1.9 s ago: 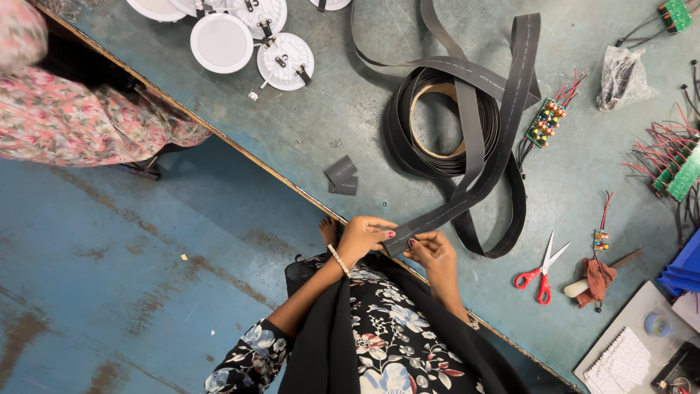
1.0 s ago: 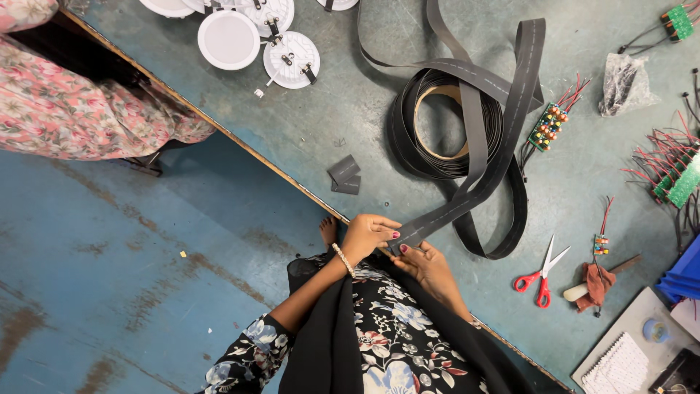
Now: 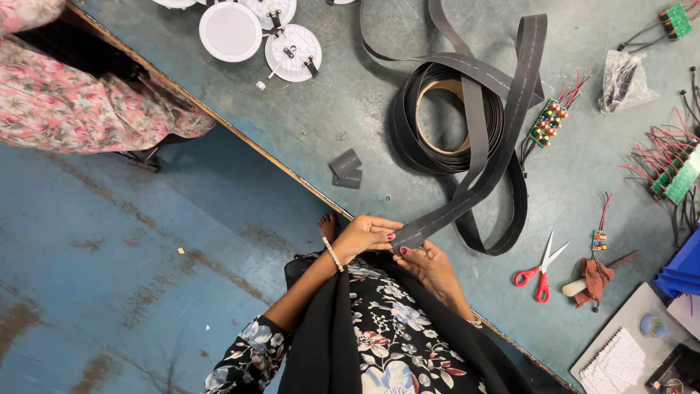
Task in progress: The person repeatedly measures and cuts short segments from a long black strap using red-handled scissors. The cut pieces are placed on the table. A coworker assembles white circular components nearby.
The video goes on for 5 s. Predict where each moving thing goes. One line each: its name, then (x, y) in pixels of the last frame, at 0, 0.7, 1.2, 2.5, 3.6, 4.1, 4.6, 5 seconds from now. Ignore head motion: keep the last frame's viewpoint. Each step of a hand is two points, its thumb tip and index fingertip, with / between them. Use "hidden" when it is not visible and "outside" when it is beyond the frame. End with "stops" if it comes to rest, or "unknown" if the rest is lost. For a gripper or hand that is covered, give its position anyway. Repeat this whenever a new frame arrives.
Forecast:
long black strap on a roll: (509, 140) (510, 142) (513, 141) (514, 140) (530, 159) (536, 178) (541, 155) (537, 156)
short black strap piece: (402, 240) (403, 239) (403, 236) (402, 234) (408, 245) (418, 269) (428, 267) (425, 262)
left hand: (392, 235)/(401, 227) (390, 235)/(400, 226) (389, 230)/(395, 226) (388, 228)/(392, 219) (406, 240)/(406, 235) (421, 269)/(422, 260) (430, 262)/(431, 253) (430, 256)/(430, 248)
right hand: (407, 250)/(402, 241) (406, 251)/(402, 241) (407, 247)/(406, 239) (407, 244)/(407, 237) (400, 234)/(406, 227) (452, 243)/(459, 229) (571, 320)/(601, 313) (543, 300)/(572, 310)

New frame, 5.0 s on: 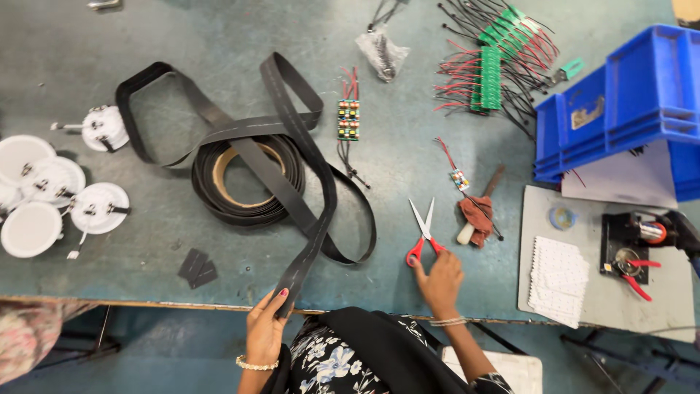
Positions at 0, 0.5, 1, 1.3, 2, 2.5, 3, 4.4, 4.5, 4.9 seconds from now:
red-handled scissors: (424, 235) (429, 252) (384, 276) (340, 294) (313, 298) (310, 299) (306, 302) (413, 233) (422, 239) (419, 243)
long black strap on a roll: (315, 164) (317, 167) (309, 165) (301, 167) stops
short black strap piece: (283, 302) (280, 300) (274, 303) (269, 306) (273, 307) (273, 308) (269, 312) (180, 266) (173, 258) (230, 285)
left hand: (281, 295)/(284, 287) (279, 292)/(283, 284) (272, 297)/(275, 288) (267, 298)/(272, 289) (269, 301)/(276, 292) (270, 302)/(277, 293) (264, 307)/(271, 299) (182, 258)/(178, 266) (171, 254)/(168, 263) (229, 286)/(228, 285)
right hand: (415, 260)/(441, 252) (428, 273)/(444, 271) (395, 295)/(375, 300) (357, 317)/(348, 316) (335, 316)/(323, 322) (334, 320)/(325, 323) (328, 316)/(336, 321) (414, 248)/(435, 244) (422, 249)/(444, 243) (322, 277)/(326, 281)

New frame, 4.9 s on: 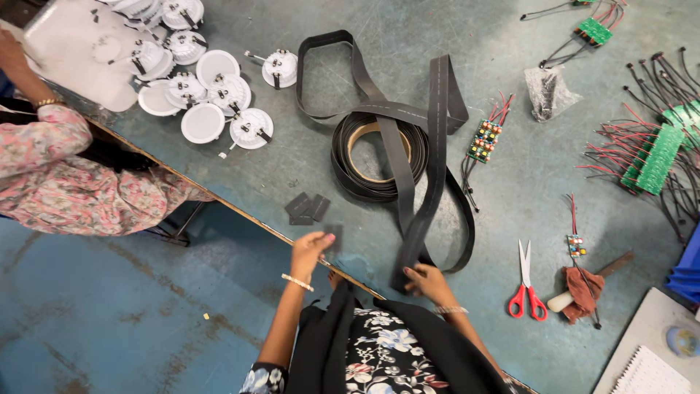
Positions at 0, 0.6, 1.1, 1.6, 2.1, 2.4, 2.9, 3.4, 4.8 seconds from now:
short black strap piece: (332, 236) (384, 269) (394, 268) (400, 258) (400, 260) (401, 261) (398, 277) (403, 277) (409, 278)
left hand: (333, 237)/(329, 236) (379, 267)/(379, 271) (387, 263)/(383, 260) (393, 263)/(388, 253) (393, 265)/(388, 257) (393, 265)/(388, 259) (391, 270)/(393, 266) (398, 268)/(398, 271) (396, 276)/(402, 270)
right hand: (407, 270)/(407, 275) (399, 268)/(394, 273) (404, 267)/(400, 269) (407, 266)/(410, 263) (406, 267)/(406, 261) (407, 268)/(408, 261) (406, 280)/(405, 281) (411, 284)/(411, 285) (421, 285)/(415, 272)

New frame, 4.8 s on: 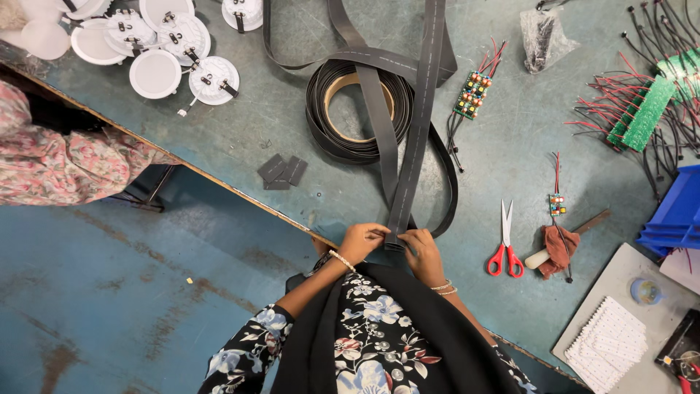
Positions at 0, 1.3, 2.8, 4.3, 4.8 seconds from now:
short black strap piece: (394, 241) (393, 245) (393, 234) (394, 225) (398, 223)
right hand: (406, 248)/(400, 235) (404, 252)/(399, 239) (399, 241)/(402, 237) (396, 237)/(406, 236) (398, 240)/(409, 217)

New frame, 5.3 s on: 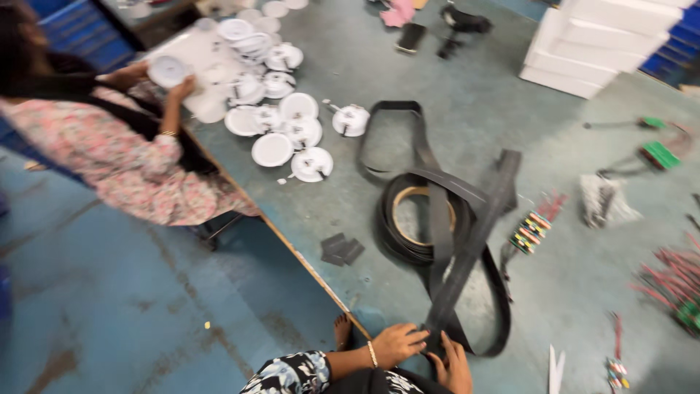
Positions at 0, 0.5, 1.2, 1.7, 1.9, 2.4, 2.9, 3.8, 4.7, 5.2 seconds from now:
long black strap on a roll: (476, 241) (478, 246) (476, 241) (481, 232) (480, 233) (482, 232) (485, 230) (492, 244) (488, 247) (489, 256)
short black strap piece: (433, 340) (431, 335) (431, 329) (431, 328) (431, 328) (427, 329) (436, 321) (434, 325) (432, 326) (437, 336)
left hand: (414, 353)/(423, 344) (419, 353)/(426, 345) (420, 346)/(421, 342) (419, 341)/(424, 332) (418, 342)/(425, 331) (418, 337)/(429, 317) (427, 320)/(433, 310) (432, 330)/(434, 322) (441, 331)/(441, 316) (439, 330)/(440, 328)
right hand: (425, 351)/(440, 325) (423, 342)/(430, 315) (434, 342)/(426, 316) (428, 351)/(437, 326) (429, 346)/(439, 323) (435, 341)/(437, 320) (439, 335)/(440, 323) (444, 334)/(442, 334) (448, 338)/(446, 336) (449, 344)/(449, 344)

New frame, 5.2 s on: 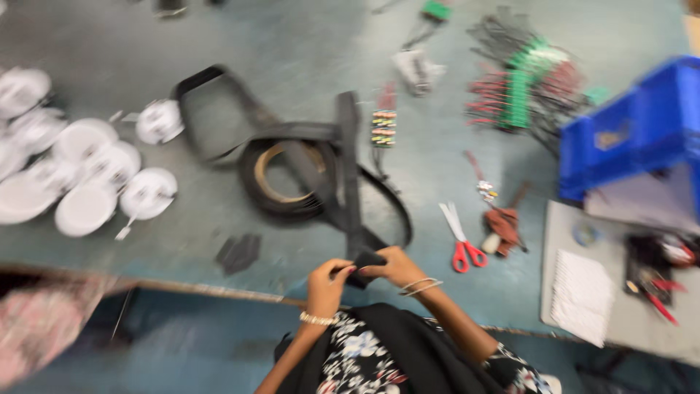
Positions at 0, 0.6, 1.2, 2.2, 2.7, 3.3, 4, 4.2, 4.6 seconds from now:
red-handled scissors: (460, 241) (460, 241) (460, 241) (460, 241) (475, 246) (458, 244) (410, 268) (404, 274) (401, 275)
long black strap on a roll: (350, 181) (369, 169) (369, 170) (377, 172) (382, 170) (378, 173) (368, 175) stops
short black strap piece: (352, 274) (373, 259) (374, 257) (374, 249) (358, 237) (355, 235) (343, 220) stops
left hand: (350, 268)/(350, 265) (387, 273)/(376, 245) (373, 255)/(377, 248) (371, 252)/(377, 250) (354, 235)/(359, 235) (352, 242)/(355, 241) (341, 227)/(346, 224) stops
right hand: (364, 272)/(365, 271) (376, 260)/(381, 261) (382, 260)/(387, 263) (391, 243)/(392, 244) (472, 266)/(494, 256) (461, 262)/(454, 265) (456, 299)/(400, 307) (459, 307)/(398, 314) (454, 305)/(396, 315)

